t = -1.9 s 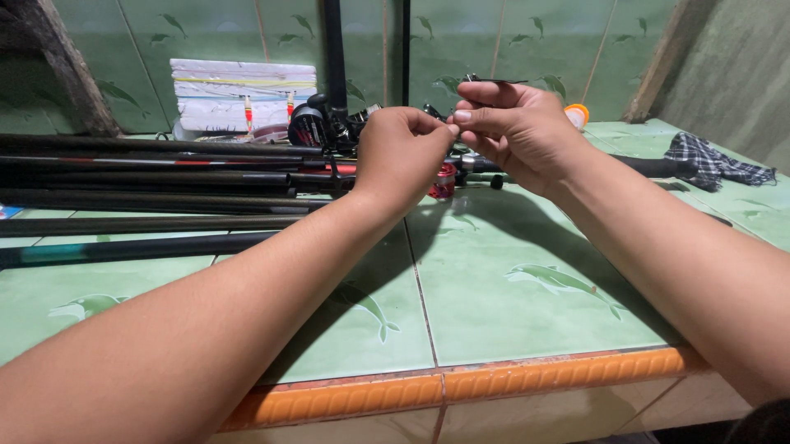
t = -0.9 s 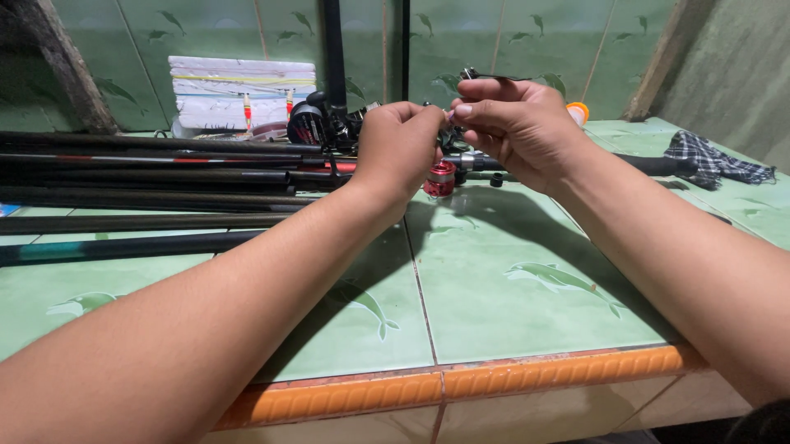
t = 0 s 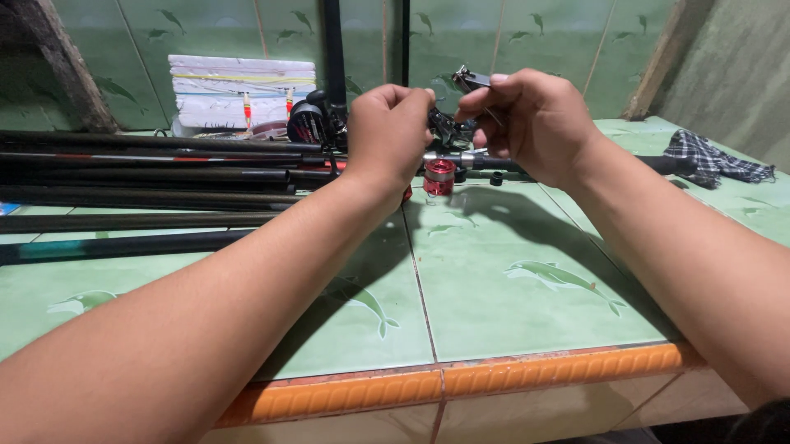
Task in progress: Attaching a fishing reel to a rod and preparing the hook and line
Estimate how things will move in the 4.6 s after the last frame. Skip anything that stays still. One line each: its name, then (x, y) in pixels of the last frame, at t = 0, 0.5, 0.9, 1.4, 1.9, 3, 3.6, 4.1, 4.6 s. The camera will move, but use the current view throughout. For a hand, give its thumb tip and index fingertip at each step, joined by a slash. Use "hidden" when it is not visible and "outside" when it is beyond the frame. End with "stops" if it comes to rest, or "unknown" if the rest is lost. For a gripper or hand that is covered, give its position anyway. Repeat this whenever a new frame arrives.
metal nail clipper: (479, 83) (459, 100) (453, 105) (455, 116) stops
left hand: (425, 95)/(433, 110) (417, 85)/(424, 104) (417, 87)/(424, 105) (418, 88)/(426, 105) (420, 89)/(429, 106) (413, 88)/(418, 100) stops
right hand: (504, 79)/(471, 105) (474, 113)/(454, 96) (471, 110)/(455, 106) (466, 100)/(460, 135) (474, 94)/(469, 137) (459, 97)/(463, 139) (465, 89)/(453, 136) (462, 95)/(452, 135) (460, 97)/(455, 134)

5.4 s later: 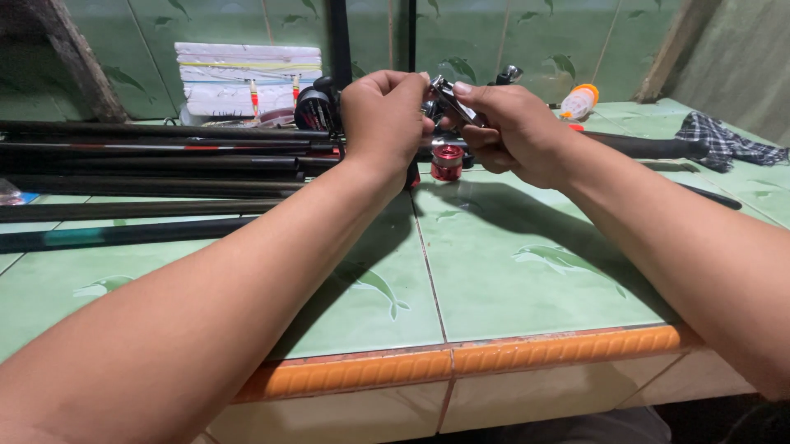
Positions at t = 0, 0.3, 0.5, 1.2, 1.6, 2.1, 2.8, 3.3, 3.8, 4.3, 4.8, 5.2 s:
right hand: (466, 86)/(451, 122) (462, 93)/(449, 125) (463, 93)/(457, 127) (466, 84)/(453, 123) (473, 76)/(455, 122) (468, 80)/(453, 120) (474, 72)/(454, 117) (471, 75)/(463, 118) (480, 75)/(464, 118) (481, 69)/(460, 118) (476, 75)/(458, 116) (469, 78)/(461, 114)

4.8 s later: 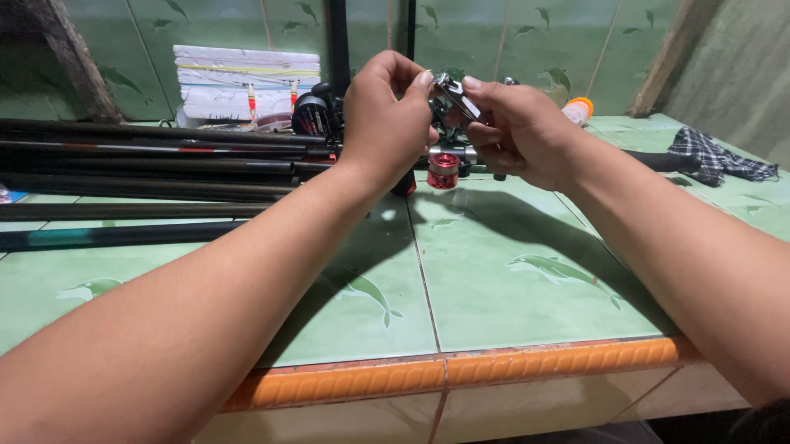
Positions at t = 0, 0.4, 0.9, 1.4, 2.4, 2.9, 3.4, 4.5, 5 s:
metal nail clipper: (459, 99) (452, 94) (450, 97) (450, 94) (478, 105) (494, 196) stops
small dark fishing hook: hidden hidden hidden hidden (424, 76) (441, 80) (454, 85) (417, 62) (440, 70)
thin fishing line: hidden hidden hidden hidden hidden hidden (451, 107) (476, 96) (472, 99)
left hand: (427, 78)/(426, 87) (420, 72)/(423, 82) (417, 73)/(422, 86) (415, 74)/(422, 86) (409, 74)/(413, 84) (428, 76)/(430, 86) (439, 82)/(443, 92) (404, 61)/(406, 69) (422, 69)/(427, 80)
right hand: (475, 80)/(456, 120) (467, 83)/(459, 118) (464, 84)/(456, 120) (463, 85)/(452, 121) (485, 123)/(480, 124) (481, 136)/(479, 138) (459, 120)/(461, 122) (479, 109)/(484, 112) (477, 116)/(477, 113)

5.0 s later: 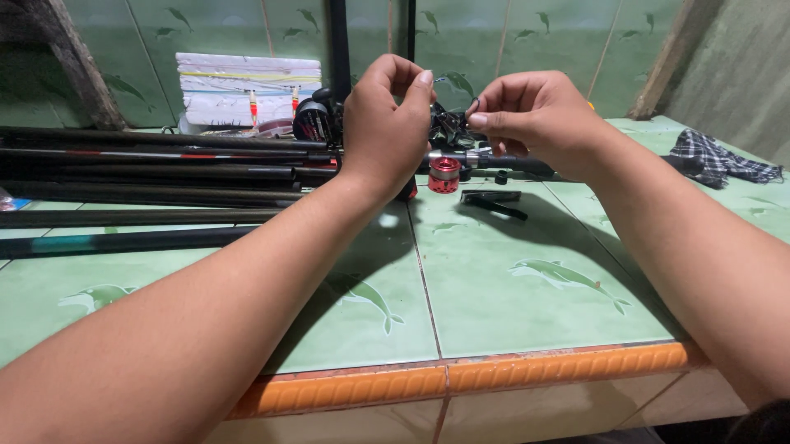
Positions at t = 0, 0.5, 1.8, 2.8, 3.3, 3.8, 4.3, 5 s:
small dark fishing hook: (438, 79) (465, 80) (456, 216) (455, 233) (455, 233) (455, 233) (453, 233) (466, 94)
thin fishing line: (470, 107) (466, 112) (469, 120) (463, 125) (460, 123) (449, 127) (448, 118) (462, 105)
left hand: (421, 79)/(426, 89) (451, 76)/(454, 82) (443, 185)/(454, 191) (456, 121)/(452, 124) (450, 109)/(449, 115) (436, 119)/(441, 117) (436, 113)/(439, 117) (455, 104)/(463, 104)
right hand: (476, 124)/(476, 121) (476, 123)/(472, 125) (474, 133)/(472, 131) (468, 134)/(459, 127) (473, 133)/(470, 131) (479, 192)/(466, 196) (467, 231)/(463, 234) (478, 102)/(472, 89)

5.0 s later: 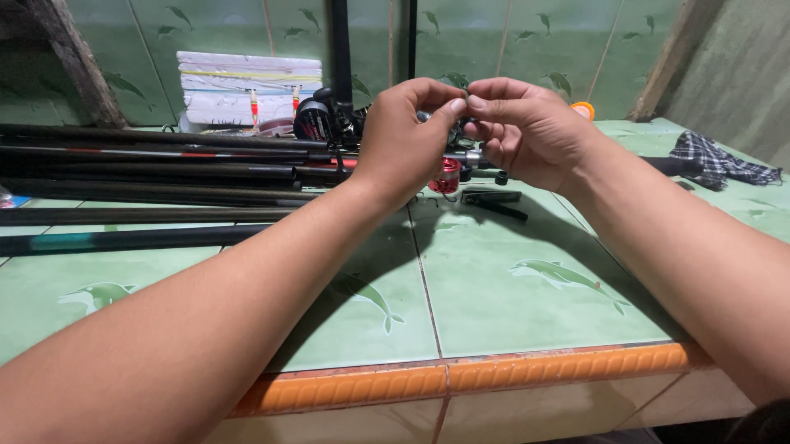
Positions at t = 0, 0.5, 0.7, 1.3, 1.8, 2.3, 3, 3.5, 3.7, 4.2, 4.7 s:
thin fishing line: (463, 106) (459, 104) (458, 105) (461, 98) (458, 100) (450, 95) (460, 92) (460, 97) (460, 99) (463, 89) (348, 19)
left hand: (456, 104)/(464, 104) (451, 101)/(449, 110) (445, 113)/(443, 116) (450, 101)/(451, 106) (448, 100)/(449, 107) (440, 95)/(444, 103) (454, 86)/(454, 98) (452, 106)/(442, 111) (453, 106)/(442, 109) (452, 99)/(457, 96) (329, 30)/(332, 22)
right hand: (479, 103)/(473, 90) (477, 98)/(468, 94) (476, 98)/(471, 101) (475, 91)/(474, 98) (467, 97)/(467, 103) (475, 92)/(480, 119) (463, 103)/(463, 108) (467, 95)/(459, 87) (467, 99)/(468, 100) (468, 81)/(467, 87) (371, 24)/(369, 20)

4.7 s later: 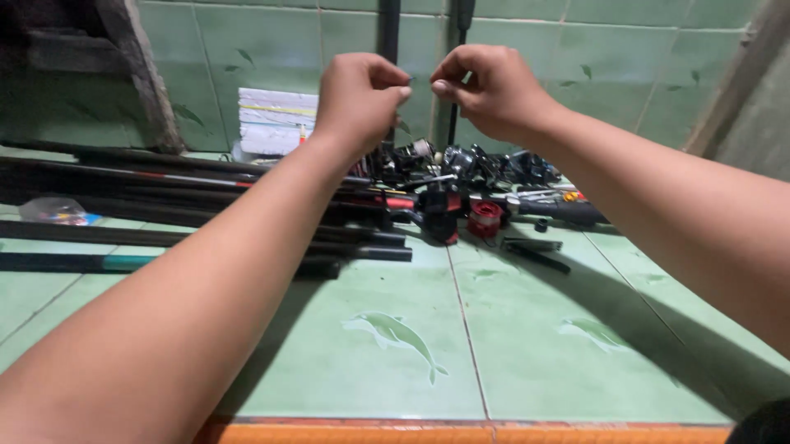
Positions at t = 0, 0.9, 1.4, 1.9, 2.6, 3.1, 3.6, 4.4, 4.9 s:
thin fishing line: (421, 84) hidden hidden hidden hidden hidden hidden (527, 234) (543, 212)
left hand: (404, 93)/(406, 86) (278, 103)/(287, 96) (275, 97)/(286, 97) (272, 95)/(287, 96) (298, 84)/(303, 81) (432, 103)/(444, 97) (508, 233)/(516, 232) (494, 238)/(495, 250) (528, 228)/(530, 220)
right hand: (440, 88)/(439, 85) (337, 110)/(334, 110) (348, 111)/(335, 112) (352, 107)/(332, 109) (378, 96)/(362, 89) (462, 138)/(458, 137) (535, 266)/(534, 258) (553, 233)/(553, 242) (556, 194)/(557, 198)

